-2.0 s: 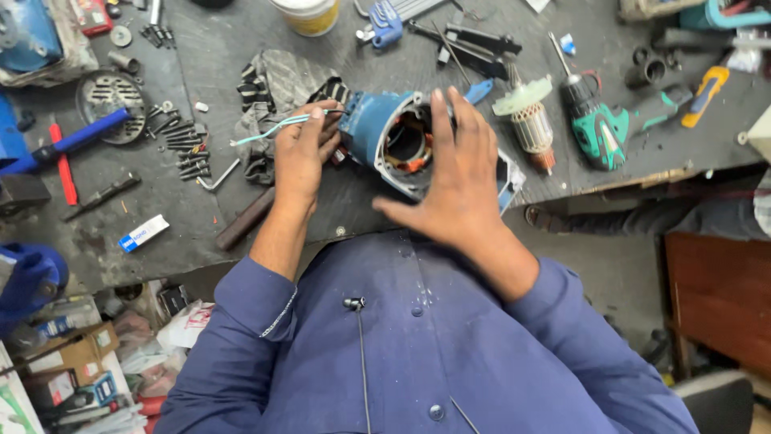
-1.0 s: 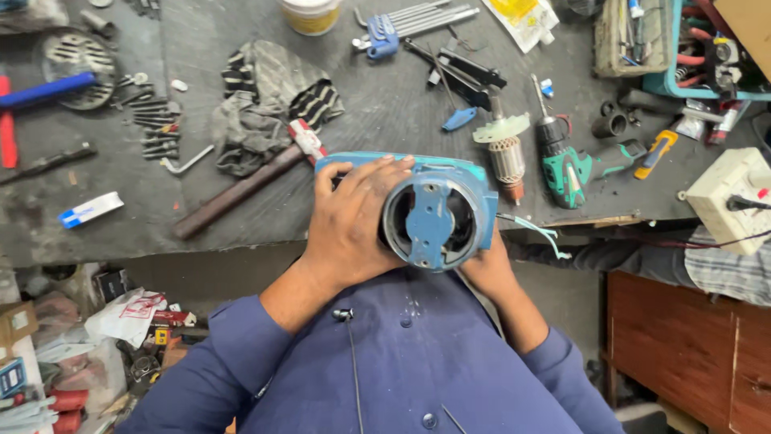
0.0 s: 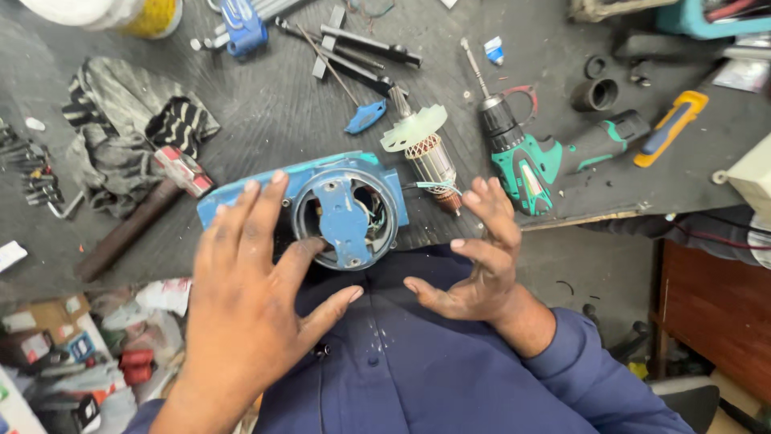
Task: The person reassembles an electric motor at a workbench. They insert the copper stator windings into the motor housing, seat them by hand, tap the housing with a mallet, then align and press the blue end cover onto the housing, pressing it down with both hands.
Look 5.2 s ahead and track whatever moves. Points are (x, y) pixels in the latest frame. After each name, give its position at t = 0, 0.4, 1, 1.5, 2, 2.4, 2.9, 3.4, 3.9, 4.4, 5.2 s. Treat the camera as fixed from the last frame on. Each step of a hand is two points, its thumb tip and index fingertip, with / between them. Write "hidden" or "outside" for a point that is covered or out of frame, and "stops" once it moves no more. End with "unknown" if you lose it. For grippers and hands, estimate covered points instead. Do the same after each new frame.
blue motor housing with stator: (323, 210) (328, 196) (325, 204) (313, 225) (321, 225) (296, 227) (273, 229) (305, 229) (331, 221) (330, 212) (317, 225)
left hand: (351, 296)/(316, 240) (358, 283)/(318, 240) (340, 281)/(314, 244) (313, 290)/(293, 246) (309, 270)/(307, 251) (229, 297)/(232, 232) (187, 270)/(174, 237) (303, 313)/(279, 242) (314, 290)/(293, 229) (313, 281)/(292, 241) (224, 327)/(218, 308)
right hand: (404, 275)/(457, 239) (412, 263)/(447, 224) (392, 268)/(421, 226) (330, 297)/(377, 243) (330, 291)/(383, 258) (342, 291)/(381, 248) (355, 290)/(390, 233) (349, 288)/(373, 220) (374, 312)/(378, 231) (355, 320)/(387, 221) (335, 279)/(379, 225)

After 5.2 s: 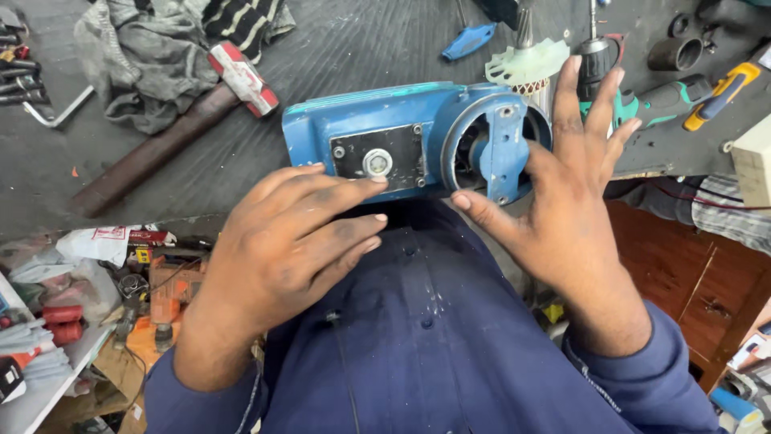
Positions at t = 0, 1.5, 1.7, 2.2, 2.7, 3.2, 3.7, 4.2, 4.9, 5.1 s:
blue motor housing with stator: (434, 145) (468, 149) (474, 144) (479, 140) (471, 130) (487, 138) (482, 148) (466, 150) (468, 158) (465, 150)
left hand: (371, 243)/(371, 222) (472, 251)/(465, 184) (483, 253)/(474, 179) (492, 240)/(474, 174) (491, 238)/(471, 168) (481, 228)/(466, 172) (484, 213)/(484, 174) (469, 215)/(468, 181) (439, 221)/(459, 173) (430, 218)/(453, 167)
right hand: (458, 201)/(503, 149) (578, 189)/(627, 127) (533, 212)/(564, 157) (526, 203)/(544, 149) (559, 186)/(589, 114) (526, 203)/(580, 117) (525, 206)/(561, 155) (502, 205)/(530, 169) (505, 220)/(511, 183) (502, 218)/(513, 185)

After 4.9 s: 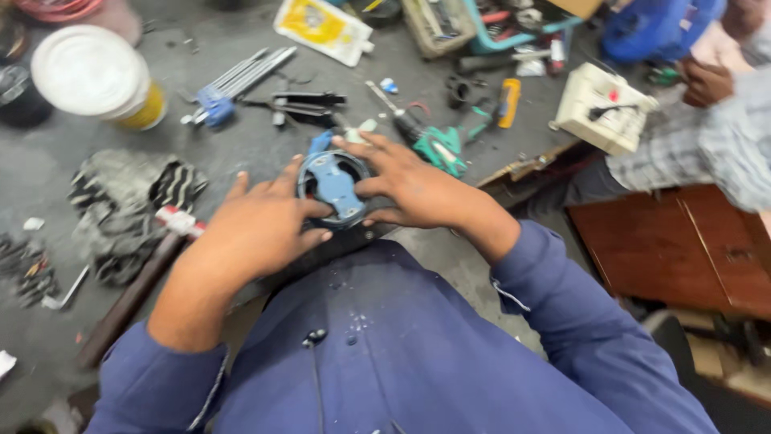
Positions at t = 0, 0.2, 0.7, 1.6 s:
blue motor housing with stator: (320, 195) (317, 192) (316, 198) (320, 226)
left hand: (322, 243)/(327, 210) (316, 245)/(324, 209) (306, 243)/(315, 213) (352, 269)/(340, 197)
right hand: (375, 226)/(357, 198) (375, 226)/(361, 199) (354, 233)/(350, 197) (390, 199)/(357, 226)

